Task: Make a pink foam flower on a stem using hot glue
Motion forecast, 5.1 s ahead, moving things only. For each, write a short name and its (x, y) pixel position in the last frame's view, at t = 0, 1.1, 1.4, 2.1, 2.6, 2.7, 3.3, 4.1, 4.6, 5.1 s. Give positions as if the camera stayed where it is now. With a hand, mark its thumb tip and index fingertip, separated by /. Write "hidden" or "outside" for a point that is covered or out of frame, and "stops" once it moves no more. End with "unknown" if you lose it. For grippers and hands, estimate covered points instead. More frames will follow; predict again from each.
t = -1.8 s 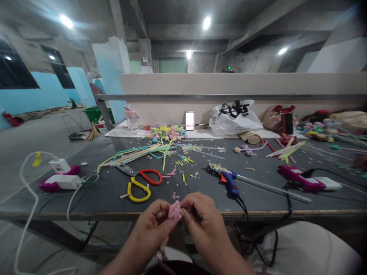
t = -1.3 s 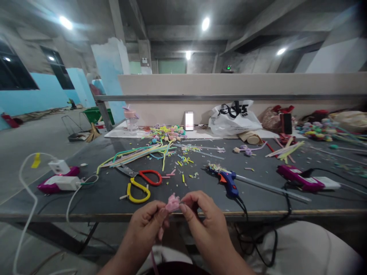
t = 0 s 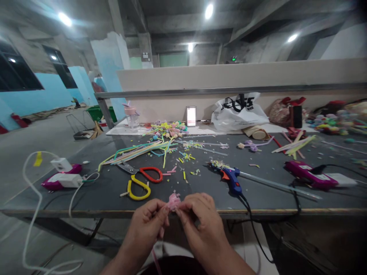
pink foam flower on a stem: (174, 202) (172, 205) (171, 201) (172, 201) (172, 200) (172, 197) (176, 170) stops
left hand: (171, 206)/(168, 221) (169, 212)/(169, 223) (167, 206)/(165, 218) (169, 207)/(168, 218) (169, 206)/(168, 217) (170, 201)/(167, 214) (179, 172)/(177, 182) (181, 164)/(181, 171) (178, 167)/(179, 176) (179, 167)/(179, 178)
right hand: (181, 208)/(180, 214) (177, 208)/(174, 213) (183, 205)/(176, 205) (179, 208)/(177, 213) (177, 206)/(177, 213) (177, 201)/(177, 208) (187, 173)/(182, 167) (186, 166)/(184, 167) (184, 167)/(181, 167) (183, 167)/(182, 170)

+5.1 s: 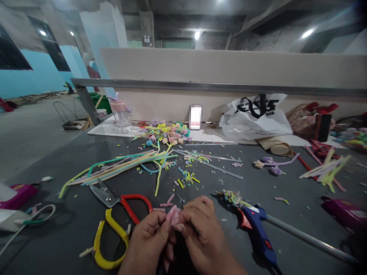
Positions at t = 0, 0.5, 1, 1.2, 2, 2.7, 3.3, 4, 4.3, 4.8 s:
left hand: (175, 216)/(174, 231) (174, 211)/(177, 234) (175, 216)/(175, 240) (174, 218)/(174, 240) (179, 221)/(175, 230) (179, 224)/(176, 238) (178, 223)/(176, 231) (177, 224)/(173, 237) (176, 225)/(172, 237) (177, 218)/(178, 233)
right hand: (182, 218)/(180, 228) (187, 218)/(178, 214) (185, 219)/(179, 225) (187, 220)/(179, 229) (187, 214)/(182, 222) (182, 223)/(181, 233) (188, 217)/(179, 213) (184, 224)/(180, 231) (182, 223)/(180, 234) (193, 210)/(183, 209)

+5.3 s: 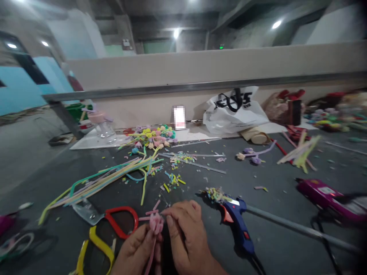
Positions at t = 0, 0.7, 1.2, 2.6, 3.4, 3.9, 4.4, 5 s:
pink foam flower on a stem: (156, 223) (157, 221) (153, 227) outside outside outside outside outside
left hand: (161, 230)/(160, 240) (158, 229)/(162, 244) (152, 237)/(159, 246) outside outside outside outside outside
right hand: (173, 220)/(163, 218) (172, 218)/(162, 220) (165, 211)/(163, 216) unknown

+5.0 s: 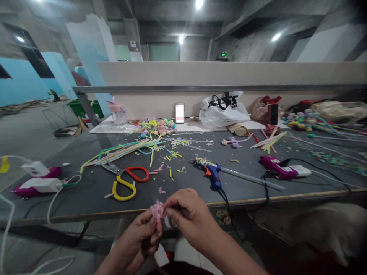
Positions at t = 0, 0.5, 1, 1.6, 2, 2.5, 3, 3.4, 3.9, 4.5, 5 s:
pink foam flower on a stem: (158, 211) (159, 213) (160, 211) (160, 212) (159, 210) (159, 212) (159, 212) (154, 217) (155, 226) (155, 238) (156, 244)
left hand: (159, 217)/(157, 225) (161, 220)/(159, 225) (163, 220)/(159, 224) (160, 219)/(157, 226) (160, 219)/(156, 226) (162, 220)/(161, 224) (162, 220)/(162, 218) (149, 225)/(147, 238) (153, 227)/(157, 229) (156, 236)/(153, 254) (158, 239)/(155, 260)
right hand: (169, 210)/(165, 212) (169, 214)/(167, 217) (173, 211)/(168, 220) (174, 216)/(169, 226) (172, 213)/(169, 224) (168, 213)/(164, 218) (167, 213)/(163, 220) (172, 206)/(171, 213) (172, 212)/(166, 216) (159, 231)/(160, 234) (164, 231)/(163, 237)

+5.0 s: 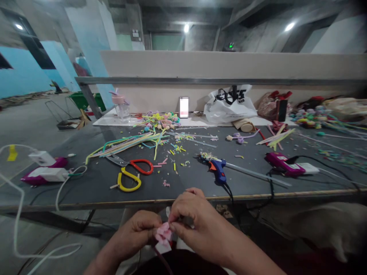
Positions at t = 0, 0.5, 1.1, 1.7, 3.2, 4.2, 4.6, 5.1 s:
pink foam flower on a stem: (163, 234) (163, 239) (165, 214) (172, 190) (171, 197) (172, 201) stops
left hand: (165, 229)/(162, 249) (164, 237)/(157, 257) (161, 214)/(164, 215) (170, 198)/(169, 199) (167, 203)/(166, 208) (156, 207)/(162, 205) (160, 207)/(165, 211) (159, 210)/(168, 210)
right hand: (172, 223)/(171, 228) (175, 225)/(174, 234) (170, 217)/(163, 207) (168, 198)/(165, 190) (171, 202)/(172, 217) (171, 206)/(164, 213) (169, 205)/(162, 214) (170, 207)/(162, 216)

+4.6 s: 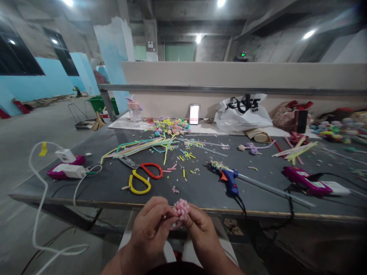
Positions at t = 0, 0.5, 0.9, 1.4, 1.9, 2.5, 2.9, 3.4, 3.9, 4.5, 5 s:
pink foam flower on a stem: (181, 209) (181, 212) (182, 212) (184, 214) (182, 214) (184, 214) (182, 216) (183, 215) (186, 218) (184, 223) (184, 210)
left hand: (171, 214)/(176, 219) (170, 217)/(179, 219) (171, 220)/(179, 222) (165, 222)/(179, 217) (167, 222)/(177, 223) (167, 224)/(177, 217) (171, 219)/(178, 223) (176, 223)/(183, 227) (164, 217)/(172, 213) (172, 228)/(181, 237) (178, 224)/(185, 207)
right hand: (180, 214)/(172, 222) (181, 215)/(172, 224) (180, 216)/(174, 227) (182, 219)/(173, 224) (180, 218)/(174, 225) (184, 219)/(176, 223) (187, 220)/(176, 221) (184, 220)/(174, 217) (184, 221)/(177, 228) (185, 229)/(179, 237) (184, 216)/(174, 221)

